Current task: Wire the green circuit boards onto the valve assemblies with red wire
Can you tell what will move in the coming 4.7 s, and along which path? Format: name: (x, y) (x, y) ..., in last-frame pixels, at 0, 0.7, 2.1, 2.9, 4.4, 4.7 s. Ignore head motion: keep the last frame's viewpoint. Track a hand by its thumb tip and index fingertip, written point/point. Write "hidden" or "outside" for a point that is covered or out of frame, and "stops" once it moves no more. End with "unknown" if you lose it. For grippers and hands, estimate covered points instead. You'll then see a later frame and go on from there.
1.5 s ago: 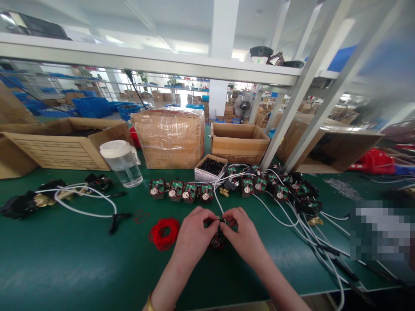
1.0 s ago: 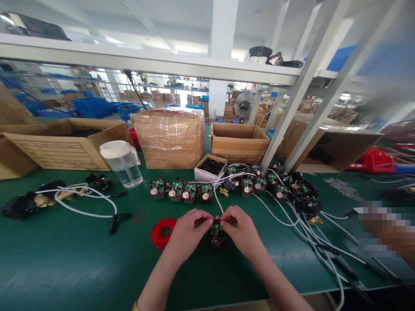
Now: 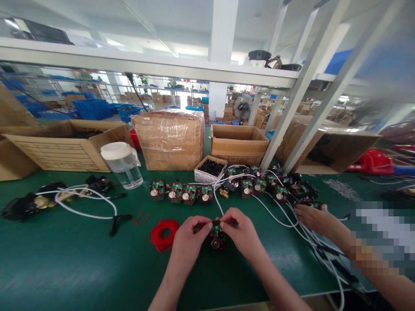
left hand: (211, 223)/(211, 223) (209, 227)/(209, 221) (208, 239)/(207, 223) (210, 246)/(209, 223) (203, 256)/(204, 226) (189, 258)/(195, 248)
right hand: (223, 224)/(222, 225) (223, 224)/(222, 225) (228, 228)/(220, 223) (232, 246)/(220, 222) (237, 210)/(233, 200) (197, 221)/(192, 221)

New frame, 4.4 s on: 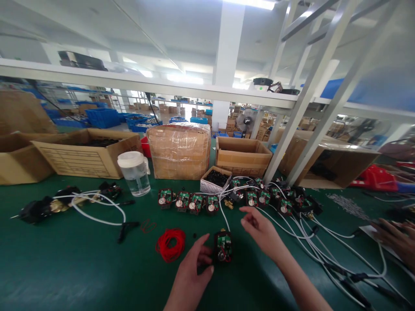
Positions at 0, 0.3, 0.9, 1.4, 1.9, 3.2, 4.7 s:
black valve assembly with green circuit board and white hose: (224, 248) (224, 248) (224, 248) (224, 248) (224, 248) (223, 246) (236, 246)
small black cap: (195, 235) (195, 235) (214, 219) (242, 241) (235, 242) hidden hidden
left hand: (210, 268)/(210, 237) (196, 269)/(202, 259) (197, 267)/(204, 258) (204, 262)/(208, 252) (205, 259)/(210, 235) (216, 256)/(224, 233) (221, 251)/(229, 228)
right hand: (243, 221)/(240, 211) (204, 231)/(200, 231) (215, 220)/(210, 218) (245, 243)/(242, 231) (241, 245)/(238, 243) (231, 247)/(229, 251) (264, 206)/(254, 212)

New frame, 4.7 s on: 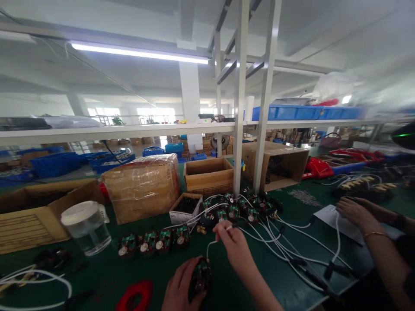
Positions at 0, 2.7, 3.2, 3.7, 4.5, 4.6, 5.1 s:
black valve assembly with green circuit board and white hose: (202, 276) (241, 228) stops
black valve assembly with green circuit board and white hose: hidden outside (208, 293) (208, 260) (197, 265) (193, 271) (195, 270)

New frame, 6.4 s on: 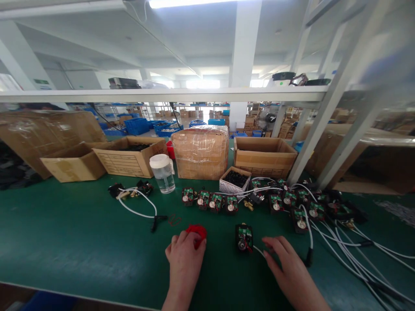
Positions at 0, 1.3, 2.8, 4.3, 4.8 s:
short piece of red wire: hidden (197, 242) (190, 258) (243, 257) (243, 252)
left hand: (202, 239)/(201, 241) (196, 244)/(199, 249) (182, 241)/(181, 238) (243, 265)/(248, 262) (241, 260)/(244, 266)
right hand: (267, 252)/(261, 242) (202, 240)/(198, 243) (205, 249)/(198, 245) (253, 268)/(235, 253) (259, 270)/(243, 250)

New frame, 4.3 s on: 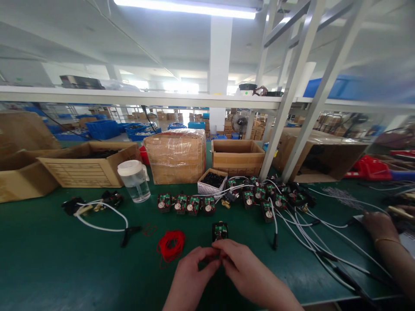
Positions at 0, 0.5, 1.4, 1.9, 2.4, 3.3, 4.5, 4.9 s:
short piece of red wire: (217, 253) (217, 249) (218, 236) (217, 248) (216, 249) (215, 249) (220, 236) (224, 238)
left hand: (217, 261)/(223, 257) (216, 257)/(219, 262) (211, 236)/(214, 240) (215, 259)/(219, 265) (213, 261)/(218, 262) (213, 254)/(216, 257) (211, 234)/(213, 240) (214, 234)/(217, 240)
right hand: (226, 261)/(209, 251) (232, 263)/(217, 247) (228, 237)/(223, 238) (233, 248)/(221, 224) (223, 250)/(217, 224) (234, 241)/(228, 234) (229, 237)/(229, 239) (237, 239)/(234, 239)

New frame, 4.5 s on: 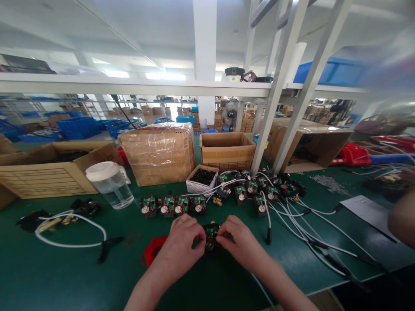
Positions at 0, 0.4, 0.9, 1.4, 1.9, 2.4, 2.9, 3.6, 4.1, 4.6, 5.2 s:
short piece of red wire: (211, 239) (216, 240) (210, 241) (211, 241) (213, 239) (211, 234) (212, 231) (212, 228) (212, 225) stops
left hand: (201, 239)/(203, 244) (204, 238)/(208, 245) (199, 243)/(203, 248) (200, 245)/(203, 250) (200, 240)/(204, 247) (199, 235)/(202, 241) (200, 230)/(203, 235) (203, 228)/(206, 229) (204, 229)/(208, 230) (204, 225)/(209, 226) (205, 225)/(207, 227)
right hand: (221, 239)/(221, 241) (230, 240)/(226, 241) (222, 238)/(221, 239) (223, 238)/(221, 239) (224, 234)/(223, 236) (222, 232)/(222, 233) (223, 228)/(221, 230) (222, 228)/(220, 229) (221, 227)/(218, 225) (219, 227)/(216, 226) (222, 220)/(219, 223)

